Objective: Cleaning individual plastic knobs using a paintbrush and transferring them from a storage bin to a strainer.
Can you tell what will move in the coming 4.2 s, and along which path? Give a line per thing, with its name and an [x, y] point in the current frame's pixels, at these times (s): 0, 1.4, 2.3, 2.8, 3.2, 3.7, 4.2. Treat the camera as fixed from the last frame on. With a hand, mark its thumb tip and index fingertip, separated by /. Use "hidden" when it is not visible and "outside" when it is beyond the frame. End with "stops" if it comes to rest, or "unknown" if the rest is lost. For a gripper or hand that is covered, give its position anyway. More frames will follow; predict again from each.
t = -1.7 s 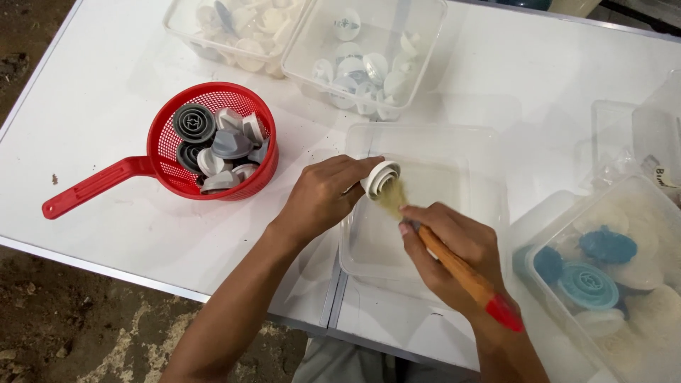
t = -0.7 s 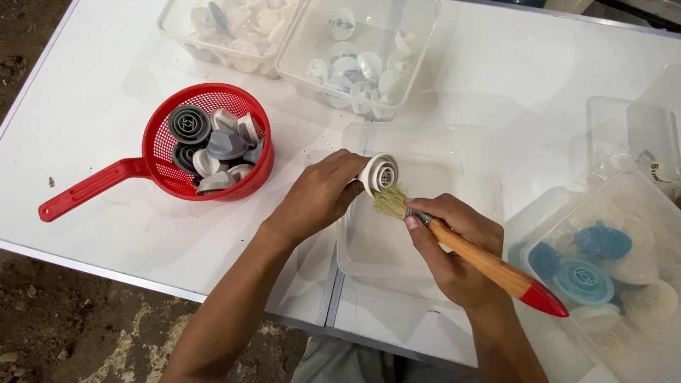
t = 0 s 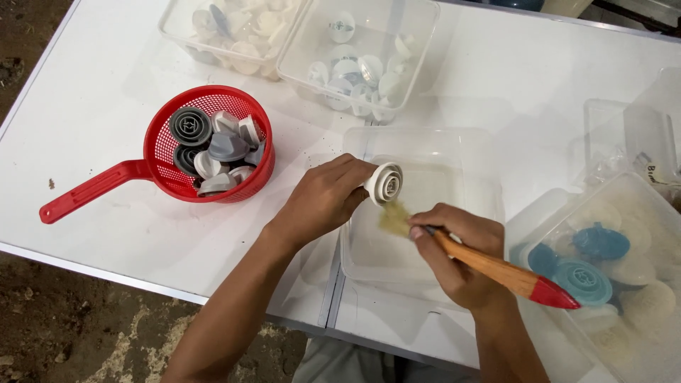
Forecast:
wooden paintbrush with red tip: [473, 259] [458, 249] [447, 269] [424, 276] [436, 267] [442, 270] [433, 270]
left hand: [366, 188]/[379, 175] [370, 178]/[380, 156] [365, 172]/[389, 149] [361, 172]/[391, 162] [368, 190]/[391, 150] [376, 193]/[393, 154] [372, 196]/[398, 166]
right hand: [416, 220]/[409, 223] [424, 203]/[418, 198] [416, 212]/[407, 208] [395, 226]/[391, 217] [407, 217]/[399, 207] [414, 218]/[406, 210] [402, 221]/[396, 219]

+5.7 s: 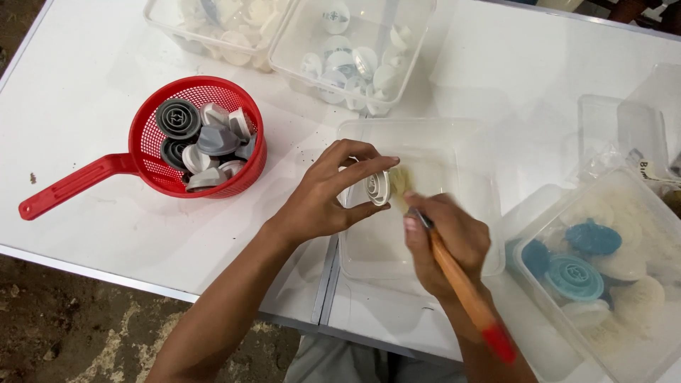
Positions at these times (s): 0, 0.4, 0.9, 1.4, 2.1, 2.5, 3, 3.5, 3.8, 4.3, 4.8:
wooden paintbrush with red tip: [449, 265] [461, 258] [454, 261] [450, 254] [454, 269] [442, 250] [456, 251] [439, 249] [440, 255] [456, 255] [458, 240]
white plastic knob: [380, 185] [382, 184] [377, 178] [375, 176] [373, 174] [373, 174] [373, 174] [377, 180] [372, 182] [418, 246] [418, 246]
left hand: [386, 202]/[395, 160] [385, 202]/[394, 159] [382, 198]/[391, 153] [376, 196]/[390, 154] [373, 194]/[387, 150] [374, 192]/[386, 148] [373, 193]/[385, 150] [374, 195]/[389, 153] [367, 197]/[390, 152] [359, 183]/[387, 143] [230, 160]/[225, 123]
right hand: [418, 218]/[411, 216] [424, 215]/[409, 223] [428, 211]/[414, 207] [414, 208]/[403, 218] [417, 214]/[403, 208] [412, 204]/[400, 198] [416, 203]/[398, 207] [412, 211]/[397, 200] [406, 213]/[392, 213] [418, 210]/[401, 221] [429, 204]/[407, 207]

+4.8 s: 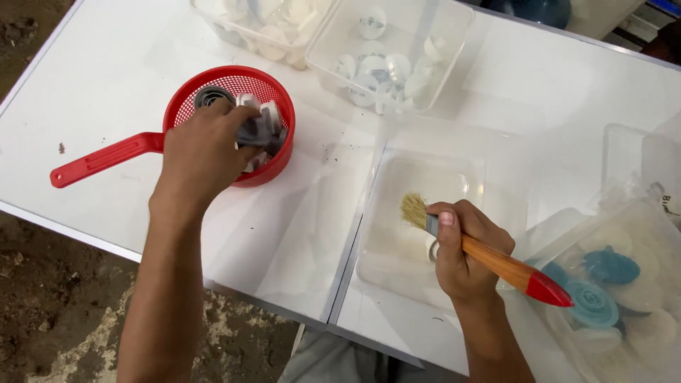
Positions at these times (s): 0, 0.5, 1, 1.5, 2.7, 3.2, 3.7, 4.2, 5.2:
wooden paintbrush with red tip: [481, 251] [478, 250] [455, 251] [487, 272] [473, 268] [457, 261] [456, 273] [464, 267] [462, 274]
gray plastic knob: [251, 131] [391, 160] [393, 167] [409, 166] [404, 165] [394, 167] [388, 169] stops
left hand: [258, 150]/[257, 113] [382, 143]/[406, 135] [373, 167]/[408, 135] [392, 177]/[416, 142] [380, 174]/[405, 141] [366, 174]/[399, 141] [363, 172]/[398, 141] [364, 174]/[400, 147] [361, 174]/[394, 150]
right hand: [455, 212]/[430, 214] [446, 210]/[444, 190] [435, 220]/[428, 206] [461, 232]/[445, 219] [450, 227]/[432, 217] [432, 230]/[424, 215] [429, 243]/[423, 220] [437, 230]/[430, 218] [441, 238]/[424, 225]

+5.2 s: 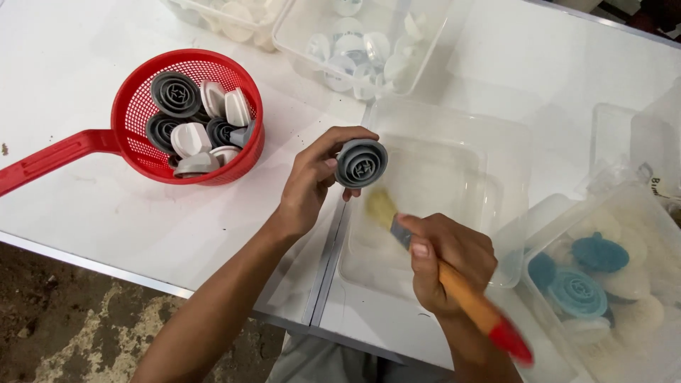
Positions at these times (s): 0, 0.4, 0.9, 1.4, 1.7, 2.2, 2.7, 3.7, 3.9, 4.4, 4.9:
wooden paintbrush with red tip: [447, 277] [446, 277] [450, 275] [445, 268] [444, 271] [416, 268] [434, 270] [445, 261] [447, 260] [452, 251] [463, 236]
gray plastic knob: [361, 163] [363, 163] [368, 161] [357, 158] [353, 153] [362, 163] [368, 161] [375, 150] [376, 150] [377, 160] [375, 159]
left hand: [335, 171]/[371, 142] [339, 165]/[373, 139] [349, 160]/[373, 136] [351, 154]/[361, 129] [343, 144]/[369, 128] [354, 150]/[371, 149] [353, 154]/[374, 147] [365, 166]/[378, 142] [372, 185]/[378, 147] [358, 172]/[371, 149] [362, 162]/[373, 142]
right hand: [423, 238]/[405, 224] [426, 239]/[414, 219] [425, 230]/[410, 218] [428, 233]/[418, 212] [424, 242]/[414, 220] [400, 242]/[392, 220] [411, 230]/[404, 222] [427, 235]/[421, 209] [430, 232]/[423, 208] [434, 211]/[419, 205] [447, 200]/[426, 197]

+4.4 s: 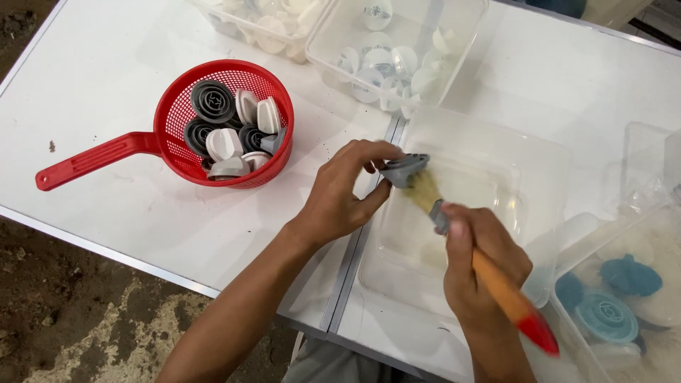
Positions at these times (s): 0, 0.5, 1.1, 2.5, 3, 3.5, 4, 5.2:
wooden paintbrush with red tip: [479, 263] [491, 249] [462, 263] [480, 271] [481, 282] [481, 265] [483, 275] [479, 279]
left hand: [384, 180]/[400, 158] [390, 171]/[402, 151] [385, 167]/[400, 147] [384, 161]/[399, 146] [388, 164]/[395, 141] [399, 191]/[409, 147] [399, 182]/[408, 148] [400, 195]/[417, 160]
right hand: [461, 222]/[446, 215] [475, 212]/[453, 208] [439, 226]/[435, 219] [455, 239]/[454, 218] [456, 229]/[443, 225] [462, 233]/[458, 214] [461, 230]/[443, 224] [456, 242]/[447, 226]

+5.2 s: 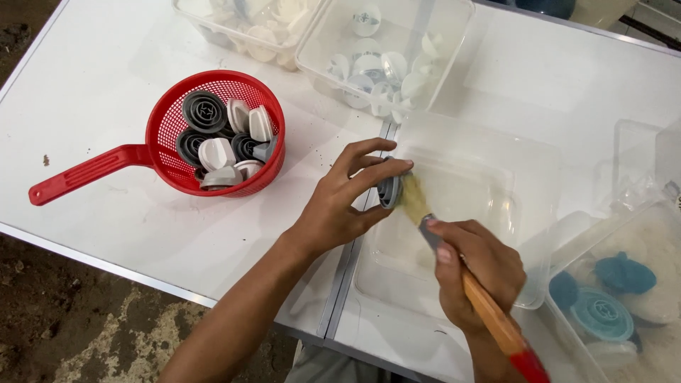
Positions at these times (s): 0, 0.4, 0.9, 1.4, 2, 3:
wooden paintbrush with red tip: [470, 283] [474, 287] [487, 293] [493, 280] [505, 298] [474, 288]
right hand: [446, 247]/[438, 231] [446, 243]/[429, 236] [469, 250]/[446, 237] [481, 242]/[461, 224] [483, 247]/[454, 240] [447, 244]/[432, 237]

